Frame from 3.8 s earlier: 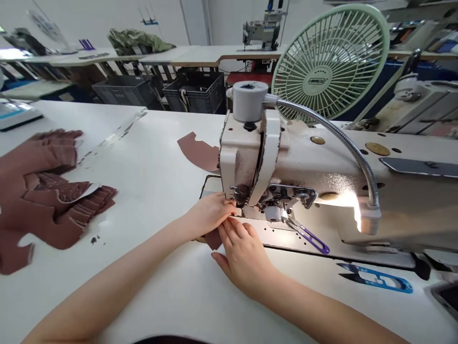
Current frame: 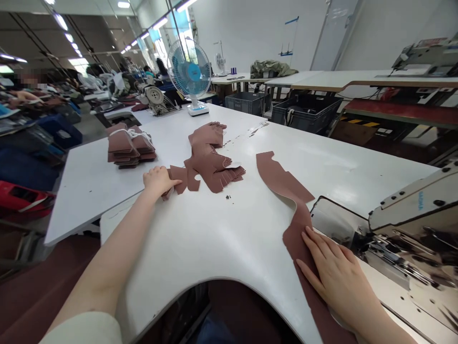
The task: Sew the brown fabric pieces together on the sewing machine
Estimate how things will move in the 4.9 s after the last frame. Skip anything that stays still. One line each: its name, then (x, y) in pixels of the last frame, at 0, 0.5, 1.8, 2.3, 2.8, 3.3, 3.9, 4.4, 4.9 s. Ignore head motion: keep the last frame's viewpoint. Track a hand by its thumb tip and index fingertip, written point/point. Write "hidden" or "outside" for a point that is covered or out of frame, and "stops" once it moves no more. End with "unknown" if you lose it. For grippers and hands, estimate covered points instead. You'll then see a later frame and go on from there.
long brown fabric strip: (297, 229) (321, 234) (327, 221) (336, 261) (336, 265) (335, 263) (325, 203) (334, 250) (331, 250)
small brown fabric piece with white back: (177, 178) (284, 186) (349, 255) (353, 247) (355, 249) (357, 247) (363, 245) stops
left hand: (183, 177)/(169, 175) (275, 184)/(274, 185) (343, 255)/(352, 258) (344, 248)/(354, 249) (345, 245)/(357, 250) (347, 245)/(353, 250) (355, 245)/(351, 251) (353, 241)/(345, 248) (357, 244)/(349, 253)
right hand: (304, 258)/(301, 234) (329, 258)/(320, 242) (377, 286)/(354, 265) (375, 276)/(356, 257) (375, 278)/(355, 259) (380, 290)/(353, 260) (351, 275)/(348, 257) (353, 276)/(336, 273) (322, 271)/(327, 247)

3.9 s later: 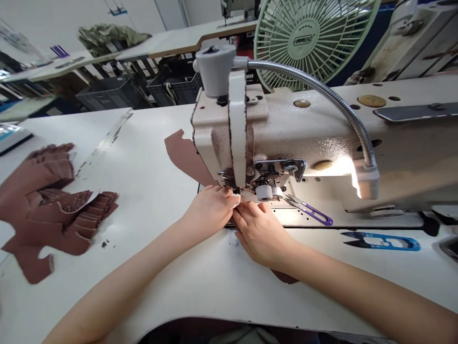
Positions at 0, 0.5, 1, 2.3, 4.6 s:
long brown fabric strip: (208, 177) (233, 210) (234, 210) (219, 166) hidden
long brown fabric strip: hidden hidden hidden (16, 201) outside
left hand: (228, 204)/(231, 209) (227, 202)/(227, 211) (229, 203)/(230, 213) (228, 201)/(230, 201) (102, 253)/(122, 234)
right hand: (236, 230)/(233, 215) (233, 234)/(227, 239) (217, 248)/(217, 220) (211, 231)/(217, 209) unknown

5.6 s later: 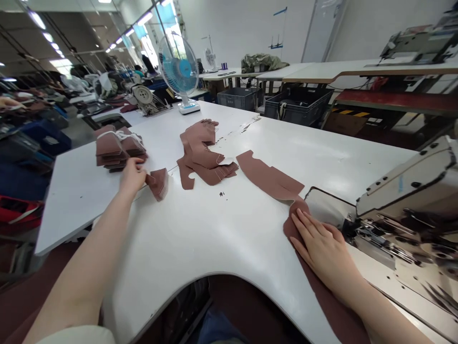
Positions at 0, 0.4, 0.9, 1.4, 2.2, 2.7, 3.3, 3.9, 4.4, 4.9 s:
long brown fabric strip: (295, 212) (306, 211) (345, 237) (357, 248) (361, 252) (367, 253) (364, 251) (368, 253) (367, 244) (364, 244)
small brown fabric piece with white back: (241, 189) (291, 192) (342, 218) (350, 231) (359, 233) (363, 235) (367, 232) (379, 234) (377, 234) (376, 237)
right hand: (295, 237)/(291, 214) (306, 233)/(300, 225) (341, 261)/(327, 244) (350, 261)/(332, 246) (354, 261)/(335, 247) (364, 262)/(343, 247) (362, 271)/(339, 248) (351, 264)/(336, 252) (331, 261)/(321, 241) (298, 266)/(307, 240)

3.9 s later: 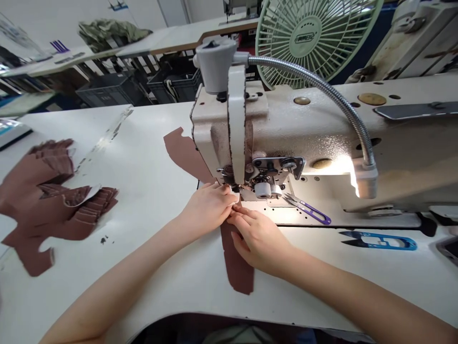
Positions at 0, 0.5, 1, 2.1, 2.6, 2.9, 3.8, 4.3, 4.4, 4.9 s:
long brown fabric strip: (229, 222) (231, 210) (232, 210) (221, 165) (221, 166) (219, 168) (256, 322) hidden hidden hidden
long brown fabric strip: hidden hidden hidden hidden hidden hidden (36, 211) (36, 211) (36, 211) (73, 187)
left hand: (227, 201)/(227, 208) (226, 205)/(227, 212) (228, 201)/(231, 208) (228, 197)/(231, 195) (228, 197)/(235, 196) (211, 167)/(210, 153) outside/(214, 324) outside/(12, 323) outside outside
right hand: (235, 230)/(227, 225) (226, 236)/(219, 221) (206, 262)/(209, 228) (207, 233)/(213, 206) (211, 232)/(212, 209) (215, 223)/(211, 204) (338, 336)/(327, 333) unknown

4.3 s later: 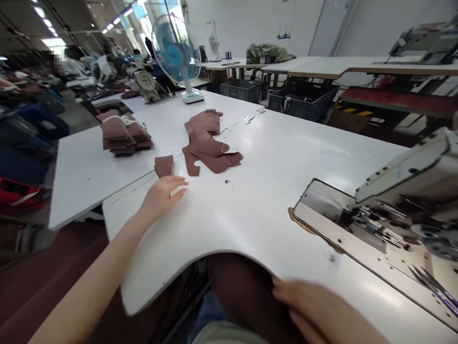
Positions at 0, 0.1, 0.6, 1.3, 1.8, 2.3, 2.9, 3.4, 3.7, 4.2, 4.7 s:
long brown fabric strip: (205, 141) (205, 141) (230, 139) (311, 213) (315, 228) (321, 235) (326, 234) (338, 237) (336, 236) (335, 234) (330, 231)
small brown fabric piece with white back: (164, 166) (164, 166) (165, 169) (311, 193) (322, 217) (327, 221) (333, 218) (344, 222) (342, 221) stops
left hand: (186, 190)/(189, 187) (176, 174)/(175, 172) (168, 169)/(167, 164) (296, 188)/(305, 190) (313, 217)/(309, 217) (321, 220)/(327, 228) (328, 219)/(334, 225) (335, 220)/(342, 226) (334, 220)/(341, 226) (337, 218)/(344, 225) (335, 216)/(335, 221)

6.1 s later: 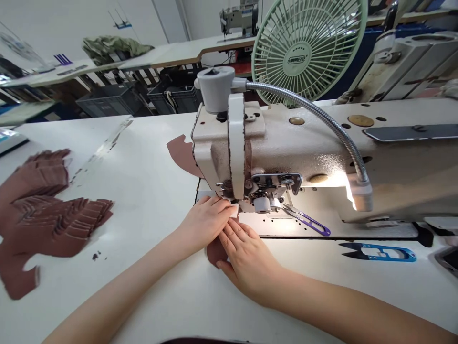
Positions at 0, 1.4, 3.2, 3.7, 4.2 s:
long brown fabric strip: (225, 227) (217, 176) hidden hidden hidden
long brown fabric strip: hidden (23, 227) (23, 227) (29, 234) (115, 237)
left hand: (228, 215)/(228, 219) (224, 206)/(231, 205) outside outside outside
right hand: (214, 260)/(216, 228) (213, 239)/(216, 215) unknown

